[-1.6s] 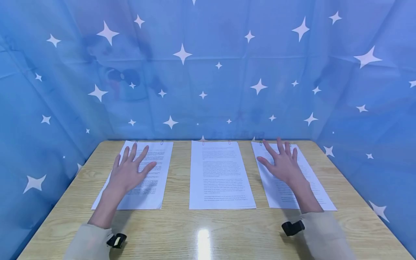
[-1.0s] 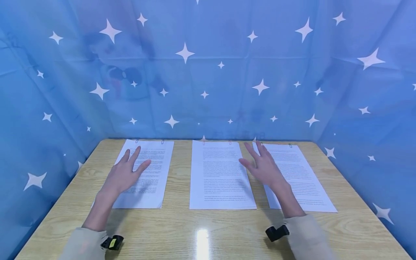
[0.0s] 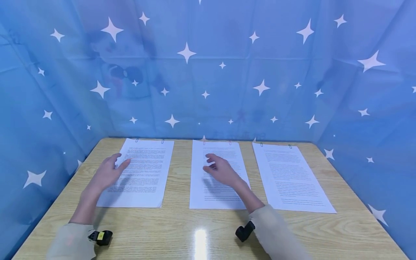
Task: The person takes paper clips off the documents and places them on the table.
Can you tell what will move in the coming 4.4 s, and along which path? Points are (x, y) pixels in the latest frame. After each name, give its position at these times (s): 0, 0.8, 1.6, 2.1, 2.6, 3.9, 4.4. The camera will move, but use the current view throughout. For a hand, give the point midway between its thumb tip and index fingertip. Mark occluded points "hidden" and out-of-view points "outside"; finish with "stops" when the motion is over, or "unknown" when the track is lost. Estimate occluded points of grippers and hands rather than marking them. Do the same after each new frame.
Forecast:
white printed document: (139, 173) (139, 173) (140, 173) (139, 175) (140, 177) (162, 168) (181, 165)
blue paper clip: (162, 142) (162, 142) (163, 142) (161, 144) (167, 145) (182, 122) (196, 118)
blue paper clip: (136, 140) (136, 140) (137, 141) (135, 143) (142, 140) (147, 119) (161, 117)
left hand: (129, 157) (114, 163) (116, 170) (115, 171) (119, 170) (141, 159) (158, 158)
right hand: (209, 162) (184, 167) (173, 169) (173, 166) (172, 170) (196, 158) (212, 153)

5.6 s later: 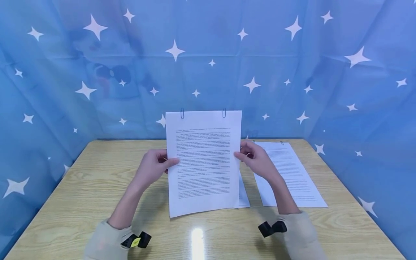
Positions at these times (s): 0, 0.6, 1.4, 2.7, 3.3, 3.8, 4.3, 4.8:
white printed document: (204, 161) (205, 161) (207, 171) (203, 168) (201, 165) (200, 162) (198, 160) (197, 159)
blue paper clip: (224, 113) (227, 117) (245, 140) (253, 135) (254, 139) (252, 146) (251, 156) (248, 172)
blue paper clip: (182, 114) (182, 116) (196, 132) (187, 126) (184, 122) (181, 119) (178, 118) (176, 117)
left hand: (184, 159) (183, 159) (185, 162) (180, 159) (179, 158) (177, 156) (176, 154) (175, 153)
right hand: (240, 151) (246, 141) (251, 139) (263, 132) (265, 136) (261, 144) (258, 154) (253, 169)

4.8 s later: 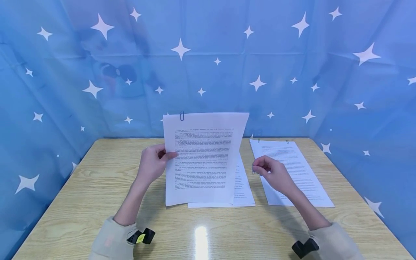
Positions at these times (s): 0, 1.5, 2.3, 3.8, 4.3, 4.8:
blue paper clip: (254, 171) (256, 193) stops
blue paper clip: (182, 116) (183, 114) (181, 114) (190, 120) (195, 123) (201, 130)
right hand: (259, 168) (261, 189) (261, 183) (248, 142) (235, 137) (221, 135)

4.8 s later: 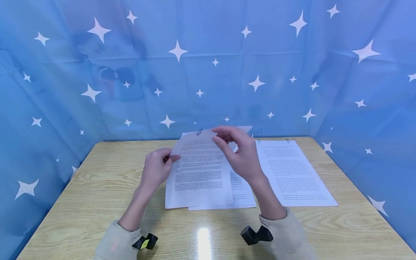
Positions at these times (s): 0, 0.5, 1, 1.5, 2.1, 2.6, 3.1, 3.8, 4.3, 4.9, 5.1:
blue paper clip: (200, 131) (205, 139) (207, 140) (211, 138) (218, 139) (231, 145) (243, 151) (258, 164) (261, 178) (262, 192) (262, 192)
right hand: (219, 136) (213, 138) (215, 139) (220, 136) (227, 137) (239, 141) (252, 146) (263, 161) (265, 174) (266, 188) (266, 189)

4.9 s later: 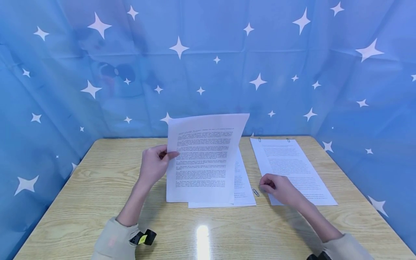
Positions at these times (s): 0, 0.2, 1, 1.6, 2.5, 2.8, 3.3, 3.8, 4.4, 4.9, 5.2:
white printed document: (204, 157) (204, 157) (203, 158) (204, 157) (203, 157) (202, 154) (195, 148) (181, 148) (166, 154) (153, 161) (150, 166)
left hand: (182, 153) (182, 153) (182, 153) (181, 153) (182, 151) (181, 150) (172, 144) (159, 141) (146, 144) (134, 148) (131, 150)
right hand: (266, 187) (266, 188) (266, 177) (260, 161) (240, 152) (240, 155) (233, 149) (217, 145) (201, 153) (188, 160) (183, 164)

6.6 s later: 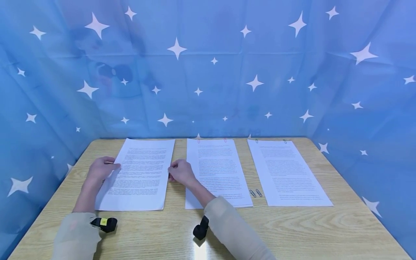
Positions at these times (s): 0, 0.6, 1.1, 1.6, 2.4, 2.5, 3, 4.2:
left hand: (120, 164) (121, 164) (127, 161) (148, 157) (175, 160) (179, 161) (187, 162) (191, 165)
right hand: (174, 168) (179, 166) (190, 162) (204, 159) (233, 156) (239, 156) (247, 159) (243, 161)

